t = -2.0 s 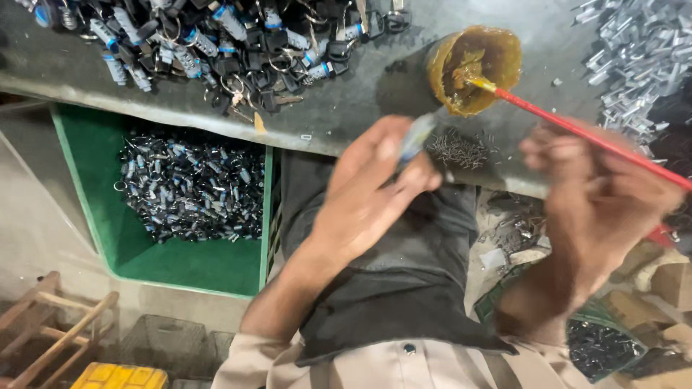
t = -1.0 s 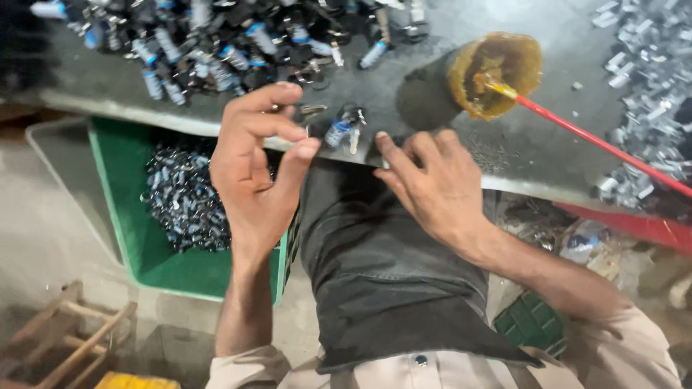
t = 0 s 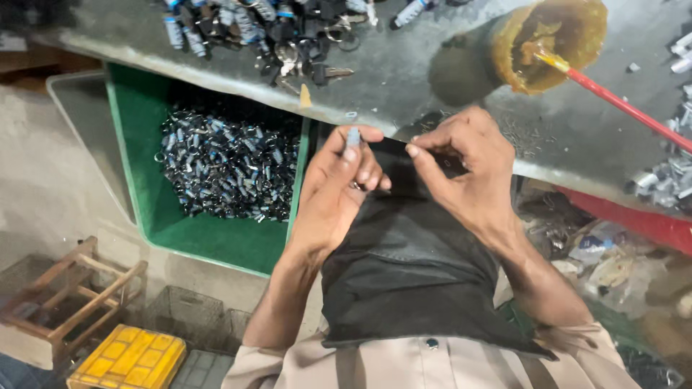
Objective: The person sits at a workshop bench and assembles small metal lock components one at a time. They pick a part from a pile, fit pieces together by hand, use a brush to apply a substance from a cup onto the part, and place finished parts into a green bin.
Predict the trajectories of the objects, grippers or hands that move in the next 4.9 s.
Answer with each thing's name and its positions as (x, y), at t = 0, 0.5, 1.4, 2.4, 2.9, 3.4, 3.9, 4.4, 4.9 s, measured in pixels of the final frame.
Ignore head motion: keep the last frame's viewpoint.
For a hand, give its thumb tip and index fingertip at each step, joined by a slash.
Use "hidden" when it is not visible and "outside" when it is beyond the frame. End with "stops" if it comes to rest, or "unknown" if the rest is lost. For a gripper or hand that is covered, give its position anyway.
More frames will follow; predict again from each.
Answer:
red-handled brush: (616, 102) (616, 102) (616, 102) (616, 102) (616, 102) (616, 102) (616, 102) (616, 102) outside
lock cylinder with keys: (353, 140) (349, 140) (446, 156) hidden hidden hidden hidden hidden hidden
lock cylinder with keys: hidden hidden hidden hidden hidden (294, 189) (434, 151) (445, 162) (464, 119)
left hand: (350, 147)/(371, 141) (350, 152)/(358, 129) (419, 173)/(434, 151) (261, 198)/(264, 177) (353, 98)/(343, 68) (303, 184)/(295, 175) (426, 149)/(474, 127) (430, 171)/(443, 158) (443, 132)/(454, 121)
right hand: (410, 148)/(418, 141) (406, 151)/(401, 127) (518, 159)/(560, 121) (486, 164)/(486, 141) (448, 132)/(449, 107) (396, 154)/(397, 127) (476, 174)/(490, 168) (453, 177)/(466, 170) (598, 134)/(655, 109)

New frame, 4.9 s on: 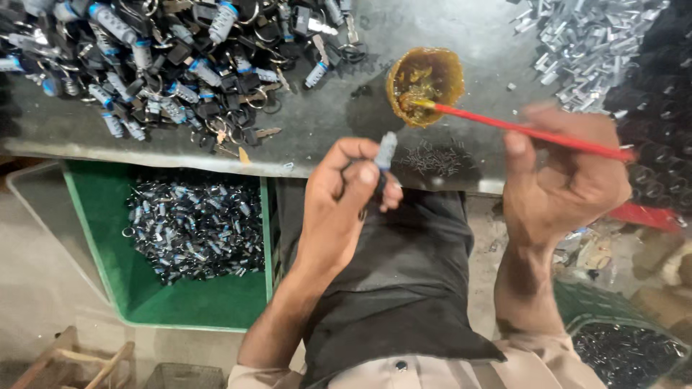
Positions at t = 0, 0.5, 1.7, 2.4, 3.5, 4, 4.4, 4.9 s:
red-handled brush: (524, 130) (554, 128) (504, 135) (504, 135) (540, 107) (521, 105) stops
lock cylinder with keys: (385, 152) (390, 136) hidden hidden hidden hidden hidden hidden
lock cylinder with keys: (317, 73) (317, 73) (319, 184) (366, 193) (401, 123) hidden hidden hidden
left hand: (369, 168)/(379, 155) (368, 140)/(390, 133) (310, 176)/(339, 180) (361, 203)/(376, 185) (376, 135)/(397, 131) (195, 171)/(176, 155) (276, 51)/(263, 67) (332, 87)/(335, 71)
right hand: (499, 145)/(533, 118) (557, 125)/(553, 117) (368, 189)/(367, 176) (382, 204)/(391, 195) (559, 116)/(546, 110) (380, 173)/(376, 150) (345, 187)/(342, 153) (354, 199)/(362, 193)

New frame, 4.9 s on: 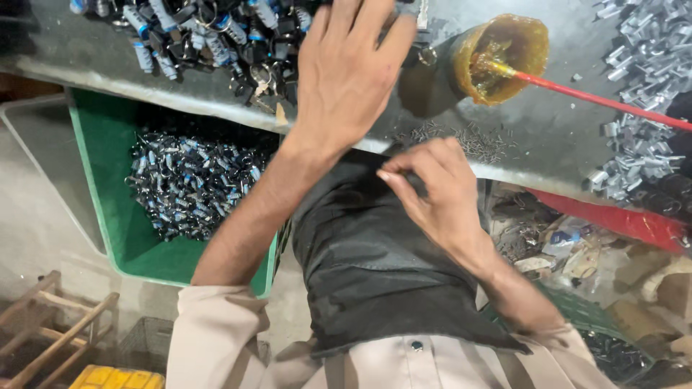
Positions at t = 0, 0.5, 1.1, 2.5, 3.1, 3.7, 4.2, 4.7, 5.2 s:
red-handled brush: (592, 98) (592, 98) (592, 98) (614, 117) (592, 115) stops
lock cylinder with keys: hidden (351, 129) (419, 164) (449, 84) hidden hidden hidden hidden hidden
lock cylinder with keys: hidden hidden hidden hidden hidden (335, 46) (335, 75) (376, 143) (377, 153)
left hand: (383, 52)/(392, 34) (350, 106)/(351, 110) (411, 175)/(425, 153) (419, 103)/(437, 95) (312, 192)/(311, 176) (340, 78)/(316, 42) (334, 91)/(326, 67) (388, 143)/(389, 140) (394, 158)/(387, 158)
right hand: (385, 175)/(395, 170) (428, 179)/(438, 178) (429, 174)/(444, 175) (635, 122)/(633, 119) (473, 159)/(473, 139) (386, 157)/(392, 113) (394, 164)/(395, 154) (403, 166)/(415, 155) (400, 168)/(412, 159)

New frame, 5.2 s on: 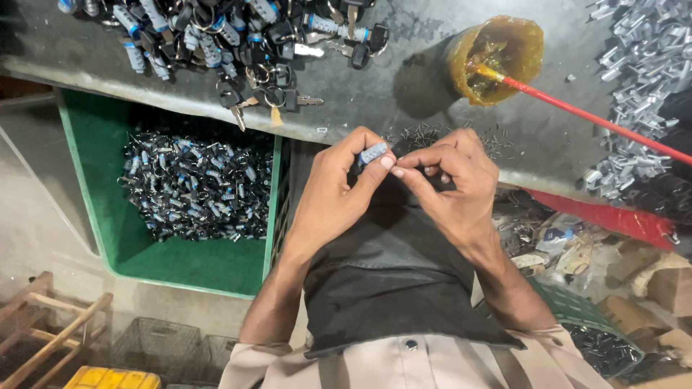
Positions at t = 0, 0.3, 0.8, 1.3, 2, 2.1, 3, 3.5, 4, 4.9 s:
red-handled brush: (584, 115) (584, 115) (584, 115) (584, 115) (598, 126) (606, 128) (575, 117) stops
lock cylinder with keys: (373, 153) (384, 137) (377, 149) (399, 165) (441, 92) (439, 86) hidden hidden hidden hidden
lock cylinder with keys: (325, 25) (325, 25) (325, 25) (325, 25) (325, 25) (325, 25) (338, 42) (344, 50) (393, 143) (416, 182)
left hand: (390, 158)/(383, 158) (395, 140)/(381, 143) (374, 157)/(385, 133) (391, 174)/(404, 160) (417, 104)/(432, 97) (413, 103)/(430, 96) (319, 47)/(321, 19) (361, 57)/(354, 37) (380, 144)/(400, 131) (403, 180)/(421, 162)
right hand: (396, 168)/(408, 159) (404, 153)/(413, 148) (406, 166)/(419, 160) (410, 175)/(423, 171) (600, 125)/(603, 120) (618, 131)/(615, 125) (366, 160)/(360, 120) (378, 163)/(384, 155) (424, 168)/(436, 162) (437, 182)/(463, 148)

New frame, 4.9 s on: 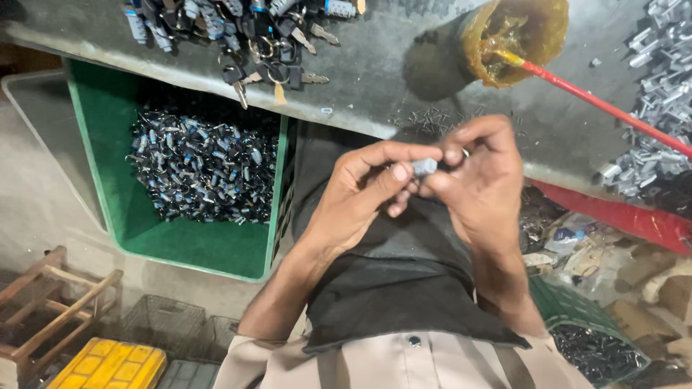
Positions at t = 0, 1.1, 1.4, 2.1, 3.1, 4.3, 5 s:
red-handled brush: (600, 104) (628, 85) (602, 110) stops
lock cylinder with keys: (422, 168) (456, 103) hidden hidden hidden hidden hidden
lock cylinder with keys: (339, 9) (339, 9) (339, 9) (296, 65) (384, 148) (387, 109) (400, 145)
left hand: (408, 165)/(429, 148) (422, 108)/(450, 98) (245, 181)/(240, 166) (312, 78)/(297, 62) (392, 153)/(392, 151) (403, 115)/(389, 110) (390, 152)/(407, 139)
right hand: (444, 169)/(474, 135) (583, 85)/(581, 67) (461, 146)/(465, 120) (374, 146)/(381, 92) (405, 159)/(413, 150) (425, 139)/(436, 136) (411, 156)/(427, 152)

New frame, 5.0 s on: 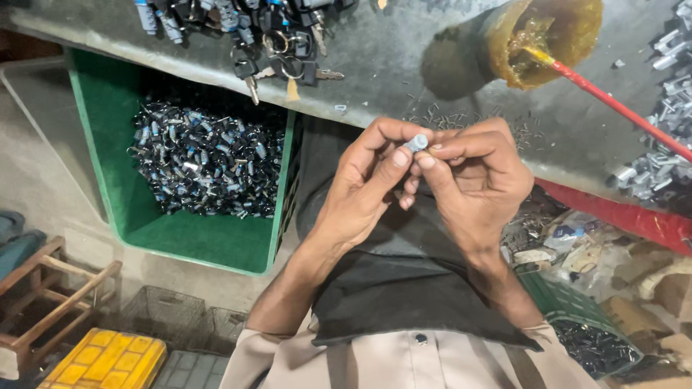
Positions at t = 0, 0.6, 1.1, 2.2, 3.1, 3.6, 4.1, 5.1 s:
red-handled brush: (614, 105) (614, 105) (614, 105) (645, 115) (617, 107) stops
lock cylinder with keys: (415, 145) (421, 148) (428, 146) (480, 92) (434, 132) hidden hidden hidden
lock cylinder with keys: hidden hidden hidden outside outside hidden hidden (390, 163)
left hand: (405, 152)/(421, 139) (406, 151)/(428, 139) (416, 154)/(435, 137) (449, 99)/(465, 93) (411, 123)/(447, 105) (331, 44)/(323, 23) unknown
right hand: (425, 156)/(442, 152) (433, 162)/(453, 157) (437, 156)/(457, 155) (624, 104)/(634, 103) (542, 128)/(542, 106) (416, 133)/(424, 95) (472, 100)/(473, 101) (398, 178)/(412, 174)

